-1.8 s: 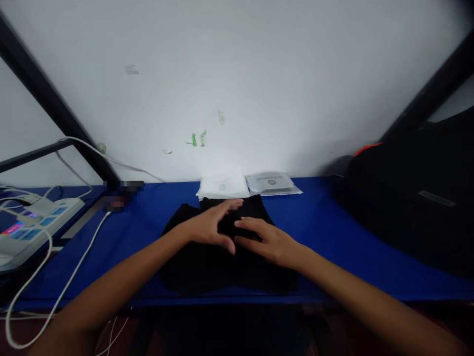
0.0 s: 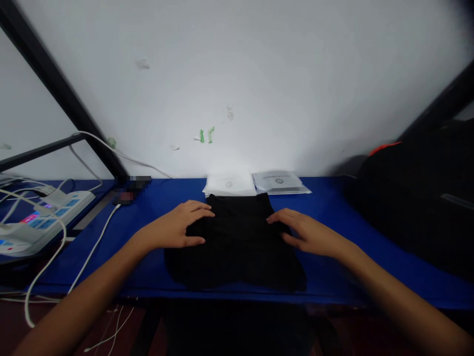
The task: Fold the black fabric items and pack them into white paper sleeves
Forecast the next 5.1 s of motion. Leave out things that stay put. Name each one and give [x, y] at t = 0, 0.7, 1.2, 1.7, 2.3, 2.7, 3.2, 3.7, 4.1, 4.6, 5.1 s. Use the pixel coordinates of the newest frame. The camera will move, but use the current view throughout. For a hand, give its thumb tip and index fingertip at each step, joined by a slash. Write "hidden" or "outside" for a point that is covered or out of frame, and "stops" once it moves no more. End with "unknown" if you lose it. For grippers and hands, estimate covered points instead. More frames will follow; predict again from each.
white paper sleeve: [280, 182] [280, 182] [280, 182] [280, 182] [274, 175] [232, 202] [222, 215] [214, 219] [236, 218] [237, 217] [246, 215]
left hand: [202, 238]/[213, 218] [214, 219]/[209, 216] [199, 232]/[198, 233] [199, 242]/[195, 227] [205, 254]/[198, 224] [219, 225]/[229, 218] [239, 242]/[241, 230] [243, 247]/[242, 242] [200, 217]/[204, 217] [222, 237]/[217, 238] [234, 231]/[232, 231]
right hand: [285, 233]/[269, 225] [264, 205]/[266, 199] [271, 238]/[272, 239] [285, 205]/[281, 205] [285, 179]/[281, 176] [240, 213]/[234, 212] [254, 238]/[246, 237] [250, 240]/[241, 243] [278, 227]/[262, 227] [281, 226]/[265, 226] [246, 238]/[234, 229]

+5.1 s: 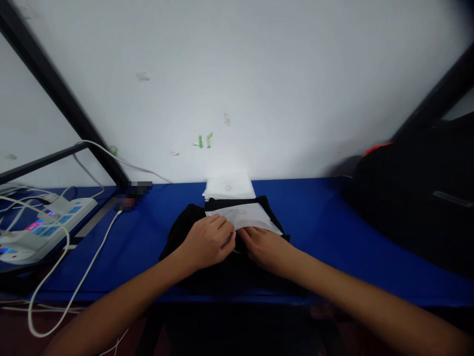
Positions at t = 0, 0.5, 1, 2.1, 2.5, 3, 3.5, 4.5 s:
white paper sleeve: [244, 217] [240, 214] [230, 186] stops
large black fabric garment: [237, 261] [237, 261] [237, 261] [234, 247] stops
left hand: [234, 233]/[232, 233] [209, 209]/[228, 198] [230, 194]/[224, 188] [186, 231]/[187, 218] [182, 210]/[180, 208] [184, 212]/[188, 199] [217, 244]/[218, 235] [214, 228]/[211, 221]
right hand: [246, 239]/[234, 232] [260, 276]/[251, 272] [265, 248]/[248, 246] [295, 234]/[276, 237] [295, 232]/[277, 238] [281, 250]/[266, 228] [277, 226]/[266, 223] [257, 211]/[256, 202]

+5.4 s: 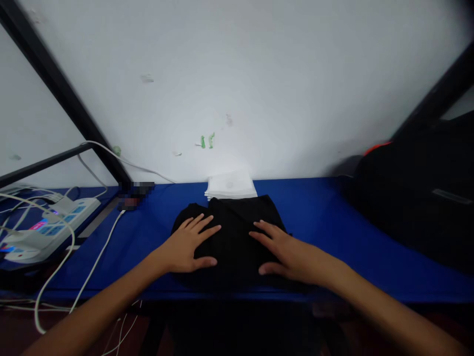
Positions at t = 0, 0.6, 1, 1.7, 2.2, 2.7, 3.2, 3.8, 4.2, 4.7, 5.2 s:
large black fabric garment: [237, 245] [237, 245] [237, 245] [237, 245] [237, 245] [237, 245] [237, 245] [237, 245] [246, 240] [248, 241] [244, 243]
left hand: [216, 261]/[222, 226] [235, 243]/[230, 219] [240, 240]/[235, 209] [239, 238]/[235, 210] [239, 242]/[240, 215] [239, 241]/[240, 215] unknown
right hand: [258, 266]/[250, 236] [264, 260]/[259, 223] [244, 243]/[239, 210] [247, 239]/[241, 211] [245, 236]/[243, 210] [248, 235]/[244, 210] [249, 237]/[245, 210] [263, 276]/[255, 257] [276, 255]/[267, 258] [296, 241]/[289, 243] [275, 206]/[276, 199]

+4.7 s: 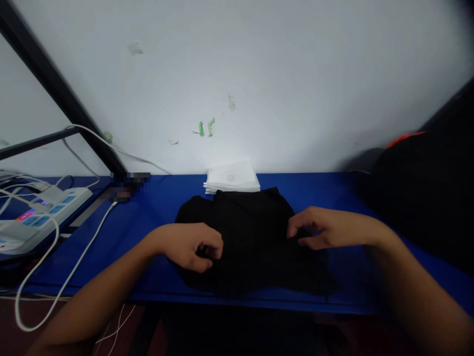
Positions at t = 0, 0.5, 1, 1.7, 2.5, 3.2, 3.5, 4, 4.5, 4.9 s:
large black fabric garment: [246, 242] [242, 242] [245, 242] [248, 243] [245, 242] [242, 244] [244, 246] [241, 245] [248, 243] [260, 250]
small black fabric item: hidden hidden hidden hidden hidden [194, 206] [234, 214] [227, 214] [219, 210] [249, 233]
left hand: [209, 267]/[212, 264] [213, 212]/[208, 207] [218, 195]/[217, 193] [221, 242]/[227, 240] [194, 235]/[191, 239] [173, 197]/[162, 187] [215, 213]/[221, 207] [197, 216]/[190, 206] [192, 199]/[187, 200] [246, 253]/[256, 226]
right hand: [302, 244]/[293, 246] [278, 202]/[280, 195] [277, 195]/[277, 195] [295, 219]/[298, 223] [283, 230]/[282, 225] [271, 231]/[261, 222] [267, 236]/[253, 225] [267, 236]/[254, 225] [266, 247]/[253, 236] [266, 251]/[252, 240]

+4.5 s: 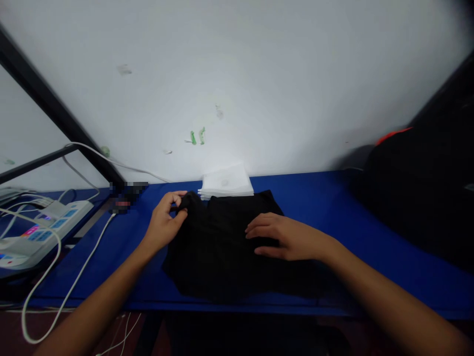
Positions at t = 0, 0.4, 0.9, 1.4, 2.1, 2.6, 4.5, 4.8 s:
white paper sleeve: [226, 181] [226, 181] [226, 181] [226, 181] [226, 181] [226, 181] [244, 215] [241, 213]
small black fabric item: [211, 218] [241, 239] [240, 230] [247, 234] [246, 229] [249, 225] hidden [256, 224]
left hand: [185, 208]/[180, 210] [239, 259]/[248, 232] [236, 244]/[231, 223] [240, 260]/[246, 226] [239, 238]/[240, 224] [246, 226]/[244, 215] [239, 256]/[262, 233] [230, 230]/[235, 231]
right hand: [257, 253]/[245, 242] [258, 257]/[245, 245] [266, 238]/[248, 224] [261, 238]/[249, 223] [255, 228]/[250, 222] [266, 236]/[253, 228] [251, 244]/[243, 238] [251, 236]/[245, 214]

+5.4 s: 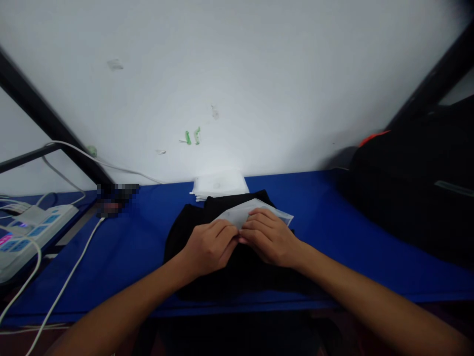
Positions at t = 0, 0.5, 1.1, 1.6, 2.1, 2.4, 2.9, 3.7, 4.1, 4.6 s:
white paper sleeve: [248, 212] [235, 205] [243, 207] [264, 182] [270, 180] stops
large black fabric garment: [238, 265] [238, 265] [238, 265] [238, 265] [238, 265] [227, 247] [232, 247] [234, 246] [229, 249] [228, 250]
left hand: [236, 235]/[237, 239] [207, 209]/[208, 215] [221, 228]/[224, 217] [229, 256]/[232, 241] [199, 280]/[192, 273] [178, 280]/[185, 282] [193, 209]/[199, 203] [214, 251]/[218, 249] [183, 225]/[182, 221] [178, 229]/[181, 229]
right hand: [241, 239]/[240, 238] [270, 203]/[266, 206] [270, 209]/[253, 197] [276, 190]/[267, 177] [280, 259]/[263, 229] [296, 287]/[280, 270] [266, 202]/[264, 196] [278, 238]/[285, 240] [261, 228]/[264, 229] [264, 232]/[262, 230]

